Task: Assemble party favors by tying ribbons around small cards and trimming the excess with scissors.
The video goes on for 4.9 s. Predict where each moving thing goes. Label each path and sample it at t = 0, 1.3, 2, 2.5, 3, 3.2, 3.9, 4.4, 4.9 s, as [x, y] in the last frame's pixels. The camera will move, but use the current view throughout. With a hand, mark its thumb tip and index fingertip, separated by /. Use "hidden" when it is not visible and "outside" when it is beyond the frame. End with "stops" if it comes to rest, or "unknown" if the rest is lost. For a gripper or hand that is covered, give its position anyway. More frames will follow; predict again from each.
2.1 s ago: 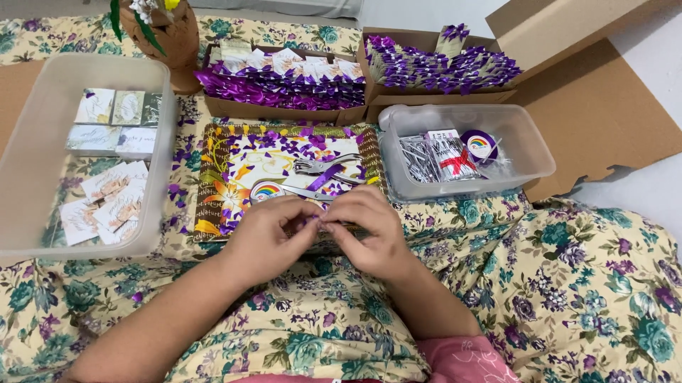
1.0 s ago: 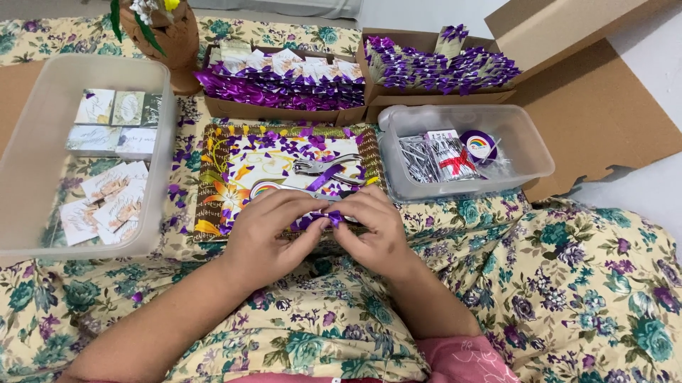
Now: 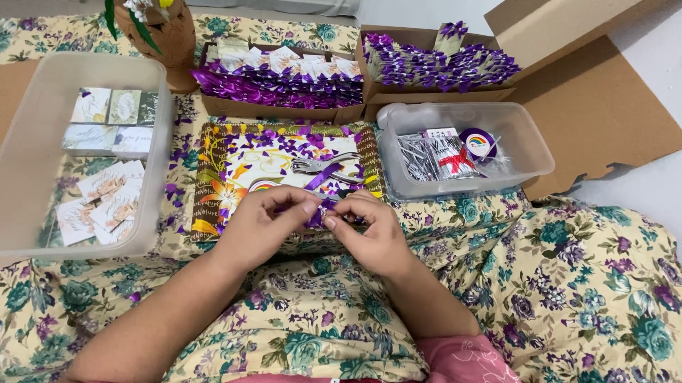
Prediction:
small purple ribbon bow: [321, 214] [315, 210] [316, 205] [316, 203] [333, 227] [334, 229] [326, 215] [321, 210] [324, 209]
left hand: [313, 206]/[320, 204] [310, 199]/[311, 200] [309, 199]/[310, 189] [306, 201]/[307, 194] [322, 235]/[329, 227] [321, 234]/[328, 228] [318, 214]/[324, 204] [316, 211]/[317, 205] [314, 213]/[319, 206]
right hand: [326, 217]/[330, 218] [318, 215]/[317, 215] [320, 210]/[317, 212] [329, 205]/[318, 203] [330, 211]/[335, 196] [338, 205]/[336, 187] [331, 214]/[322, 209] [326, 216]/[323, 216] [328, 215]/[327, 214]

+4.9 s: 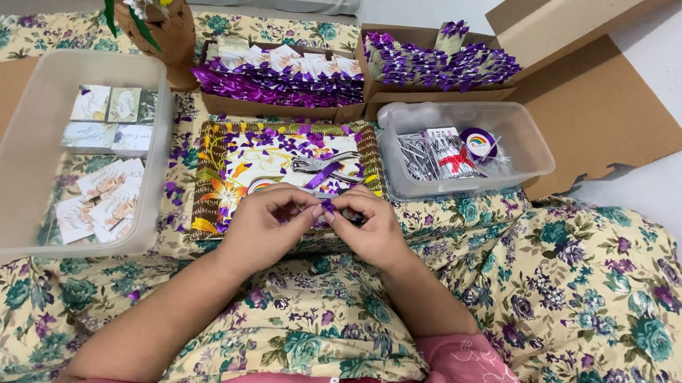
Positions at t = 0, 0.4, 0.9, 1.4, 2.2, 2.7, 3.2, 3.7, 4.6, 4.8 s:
small purple ribbon bow: [325, 207] [319, 206] [320, 208] [319, 205] [304, 217] stops
small white printed card: [115, 206] [115, 206] [115, 206] [115, 206] hidden hidden [123, 208] [104, 203] [119, 178] [179, 188]
left hand: [314, 212]/[320, 205] [312, 205]/[312, 202] [309, 206]/[319, 199] [312, 202]/[314, 199] [216, 196]/[218, 179] [120, 217]/[135, 209] [116, 217]/[120, 209] [88, 194]/[76, 204] [109, 181]/[109, 167] [173, 202]/[178, 186]
right hand: [329, 214]/[328, 212] [319, 215]/[323, 219] [319, 218]/[326, 219] [317, 218]/[321, 220] [325, 209]/[321, 205] [318, 210]/[315, 205] [336, 196]/[332, 192] [346, 189]/[343, 178] [330, 181]/[334, 152] [336, 182]/[343, 161]

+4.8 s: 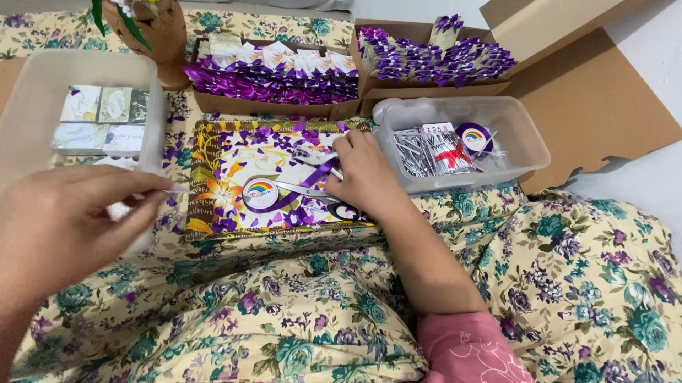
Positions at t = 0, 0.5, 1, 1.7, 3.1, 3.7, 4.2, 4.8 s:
small white printed card: [170, 190] [276, 186] [286, 157] [293, 167] [288, 174] [288, 174] [288, 174] [276, 170]
metal hole punch: [320, 160] [334, 143] [332, 174] [325, 185] [328, 183] [325, 188] [326, 191] [336, 165]
left hand: [166, 204]/[170, 187] [268, 210]/[256, 149] [280, 162]/[264, 147] [286, 174]/[267, 162] [286, 174]/[292, 161] [285, 176]/[285, 151] [283, 176]/[287, 149] [273, 175]/[272, 158]
right hand: [332, 180]/[340, 159] [336, 161]/[353, 145] [348, 191]/[338, 171] [343, 193]/[337, 188] [344, 194]/[338, 187] [342, 192]/[339, 192] [344, 194]/[339, 199] [340, 178]/[346, 162]

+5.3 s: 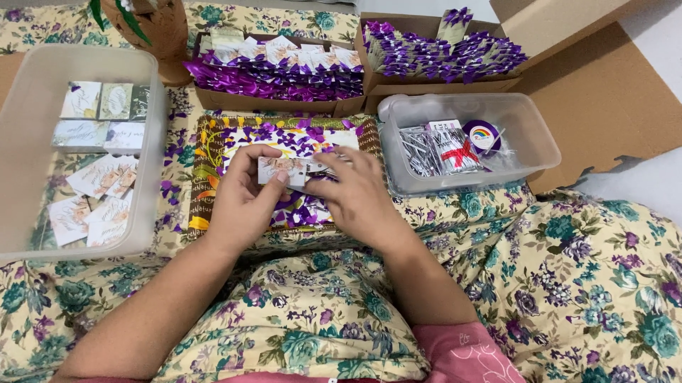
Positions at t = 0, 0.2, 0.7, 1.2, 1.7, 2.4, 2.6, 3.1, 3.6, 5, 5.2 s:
small purple ribbon bow: [302, 215] [302, 215] [339, 177] [329, 174] [323, 173] [318, 186] [316, 188] stops
small white printed card: [282, 171] [278, 173] [293, 177] [303, 191] [308, 195] [308, 206] [308, 207] [310, 204] [309, 212] [310, 220] [311, 219]
left hand: [280, 177]/[278, 159] [277, 177]/[273, 158] [292, 182]/[278, 166] [304, 193]/[297, 177] [305, 194]/[301, 180] [309, 187]/[310, 183] [305, 188]/[307, 184] [304, 193]/[309, 188] [306, 193]/[307, 189] [311, 196]/[309, 193] [312, 196]/[311, 192]
right hand: [324, 191]/[306, 190] [313, 204]/[301, 201] [337, 183]/[339, 176] [334, 173]/[338, 168] [331, 174]/[333, 172] [332, 182]/[328, 172] [328, 187]/[325, 174] [338, 181]/[314, 184] [317, 199]/[315, 190] [316, 200]/[315, 191] [322, 198]/[319, 193]

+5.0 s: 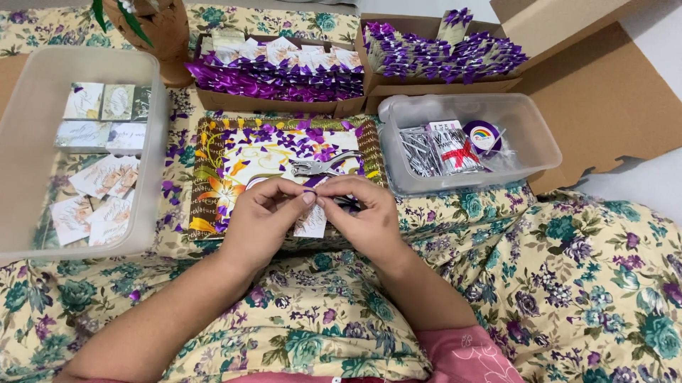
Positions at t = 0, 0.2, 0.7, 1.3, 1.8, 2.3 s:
small purple ribbon bow: [315, 193] [316, 192] [324, 209] [321, 209] stops
left hand: [312, 196]/[310, 194] [313, 197]/[312, 192] [317, 206]/[321, 203] [313, 212]/[316, 214] [311, 204]/[314, 201] [314, 209]/[317, 201]
right hand: [316, 200]/[315, 191] [322, 198]/[319, 193] [327, 198]/[321, 199] stops

